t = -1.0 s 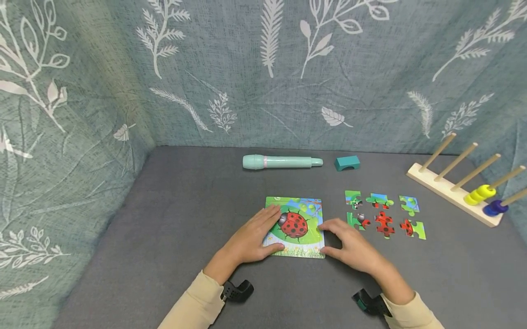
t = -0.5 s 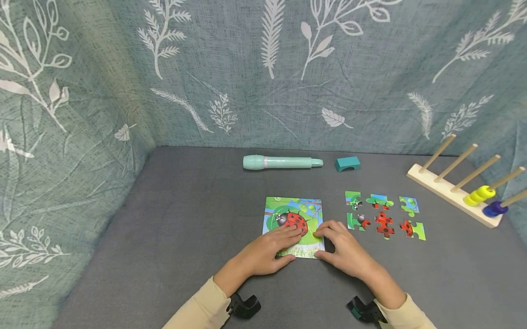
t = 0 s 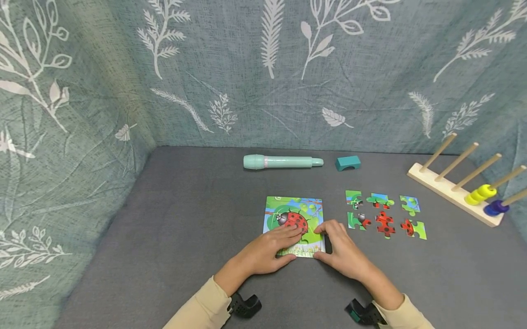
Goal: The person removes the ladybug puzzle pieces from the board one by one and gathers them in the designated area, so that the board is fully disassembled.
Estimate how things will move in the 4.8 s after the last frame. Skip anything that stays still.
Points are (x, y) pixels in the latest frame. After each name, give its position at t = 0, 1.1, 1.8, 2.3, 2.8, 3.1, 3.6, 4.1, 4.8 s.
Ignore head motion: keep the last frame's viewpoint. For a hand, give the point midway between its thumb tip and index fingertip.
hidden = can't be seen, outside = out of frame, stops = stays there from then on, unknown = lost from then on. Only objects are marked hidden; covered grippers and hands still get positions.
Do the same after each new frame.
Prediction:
light green corner puzzle piece: (315, 246) (321, 237) (402, 242) (420, 253) stops
left hand: (289, 244) (289, 243) (289, 243) (289, 243) (289, 244) (285, 241) (269, 233) unknown
right hand: (302, 241) (313, 233) (388, 240) (406, 249) (408, 247) (408, 242) (356, 236) (298, 236) (288, 241)

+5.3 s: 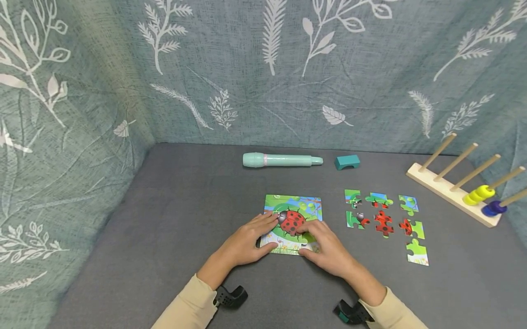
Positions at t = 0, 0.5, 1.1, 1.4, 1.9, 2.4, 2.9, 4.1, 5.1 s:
green and white two-tab edge puzzle piece: (292, 244) (297, 240) (332, 236) (359, 240) (387, 246) stops
right hand: (286, 239) (291, 235) (324, 231) (351, 236) (376, 242) (377, 243) (378, 241) (296, 229) (269, 239)

